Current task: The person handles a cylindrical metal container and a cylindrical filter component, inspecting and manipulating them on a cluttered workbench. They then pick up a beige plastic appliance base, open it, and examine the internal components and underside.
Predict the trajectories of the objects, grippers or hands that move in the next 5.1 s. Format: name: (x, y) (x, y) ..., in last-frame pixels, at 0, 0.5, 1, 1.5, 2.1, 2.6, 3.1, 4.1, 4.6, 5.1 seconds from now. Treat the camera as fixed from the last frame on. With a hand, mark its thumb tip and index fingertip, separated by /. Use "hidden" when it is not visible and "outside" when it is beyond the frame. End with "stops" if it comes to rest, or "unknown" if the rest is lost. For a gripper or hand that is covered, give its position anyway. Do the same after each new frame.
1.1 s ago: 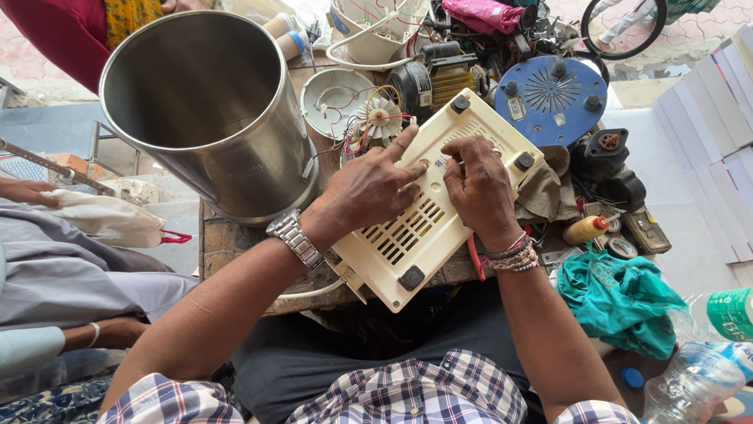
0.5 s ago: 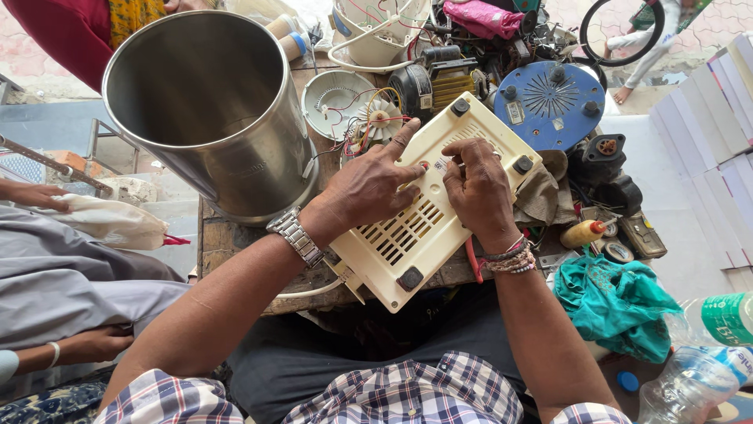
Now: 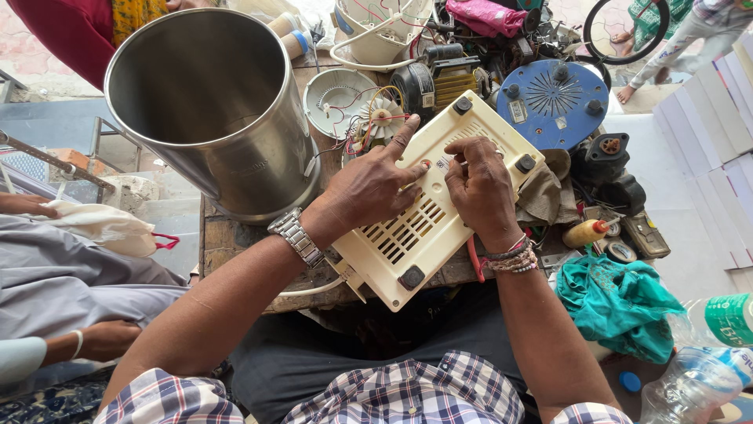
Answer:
white power cord: (308, 292) (308, 292) (308, 292) (308, 292) (308, 292) (308, 292) (308, 292) (252, 335) (254, 289) (251, 271)
left hand: (413, 192)/(426, 166) (413, 194)/(426, 166) (412, 196)/(426, 168) (410, 199)/(426, 167) (412, 199)/(427, 167) (417, 193)/(427, 166) (308, 197)/(299, 183) (204, 389)/(223, 296) outside/(221, 225) (208, 392)/(188, 202)
right hand: (451, 164)/(452, 149) (451, 165)/(450, 151) (450, 165)/(453, 149) (451, 166)/(454, 150) (452, 166)/(454, 151) (451, 165)/(453, 150) (448, 165)/(451, 149) (457, 157)/(463, 144) (457, 163)/(461, 147) (440, 185)/(442, 181)

